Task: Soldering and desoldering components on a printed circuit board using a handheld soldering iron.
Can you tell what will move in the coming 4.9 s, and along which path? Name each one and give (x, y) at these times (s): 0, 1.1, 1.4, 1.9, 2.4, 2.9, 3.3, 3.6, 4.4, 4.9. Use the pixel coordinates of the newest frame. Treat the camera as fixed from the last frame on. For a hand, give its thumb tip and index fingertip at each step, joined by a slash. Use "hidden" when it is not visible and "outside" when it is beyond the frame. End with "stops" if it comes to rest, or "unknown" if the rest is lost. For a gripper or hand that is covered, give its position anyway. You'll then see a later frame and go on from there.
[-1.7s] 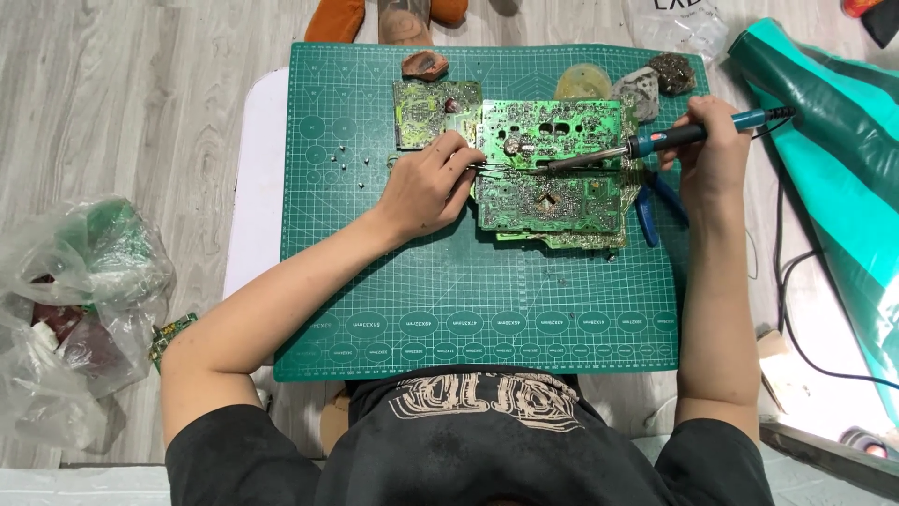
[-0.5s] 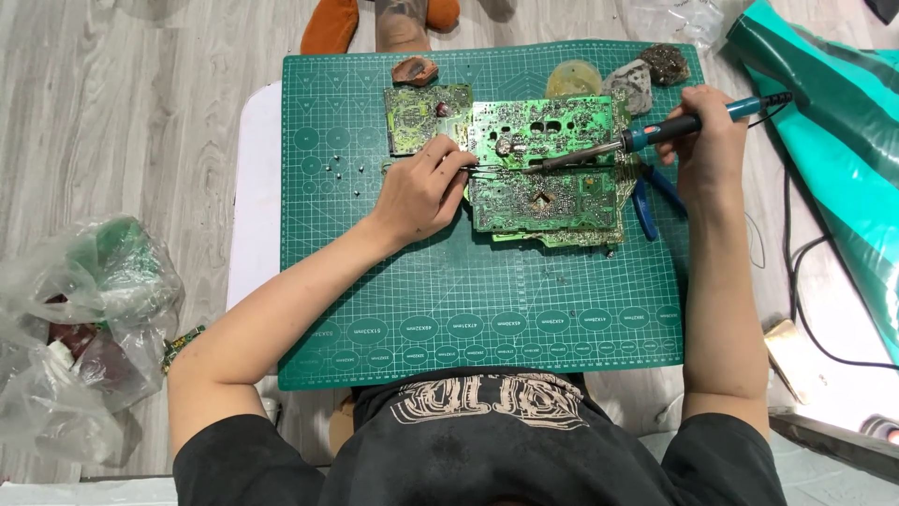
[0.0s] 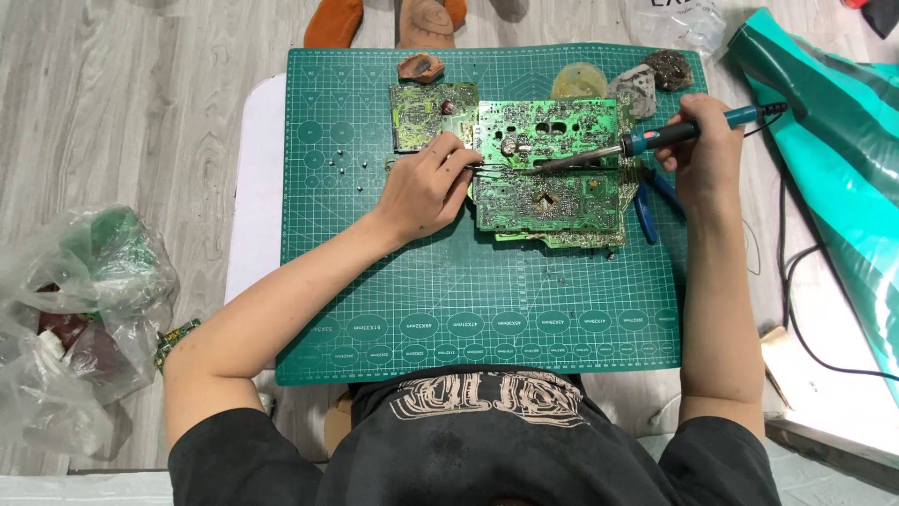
right hand: (695, 98)/(685, 113) (697, 99)/(687, 115) (695, 100)/(685, 116) (696, 100)/(688, 115) (691, 102)/(683, 116) (696, 100)/(687, 114) (697, 100)/(687, 112) (692, 100)/(683, 113) (686, 101)/(680, 114) (669, 106)/(681, 130)

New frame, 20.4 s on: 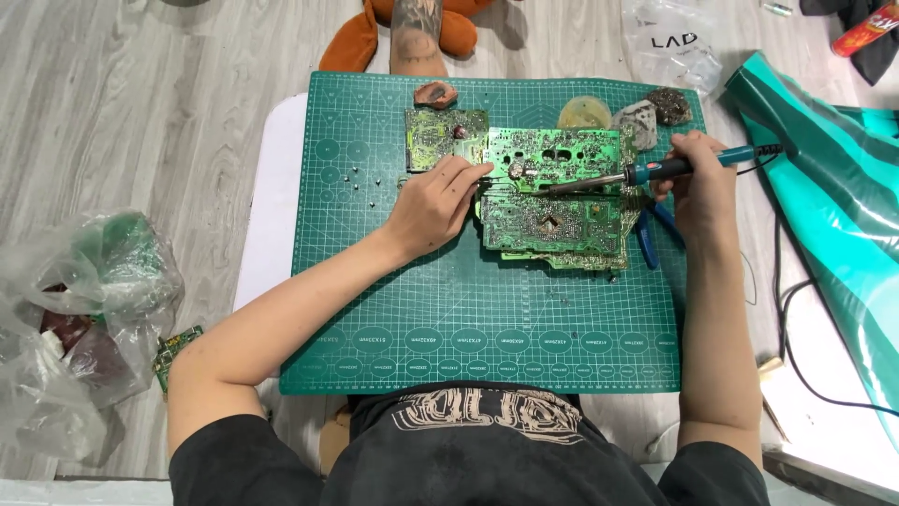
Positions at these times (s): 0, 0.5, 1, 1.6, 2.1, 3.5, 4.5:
left hand: (474, 184)/(488, 164) (475, 187)/(490, 175) (475, 186)/(483, 178) stops
right hand: (681, 138)/(683, 155) (678, 137)/(681, 156) (681, 135)/(682, 150) (680, 135)/(681, 153) (686, 132)/(683, 150) (700, 122)/(685, 149) (686, 128)/(684, 146)

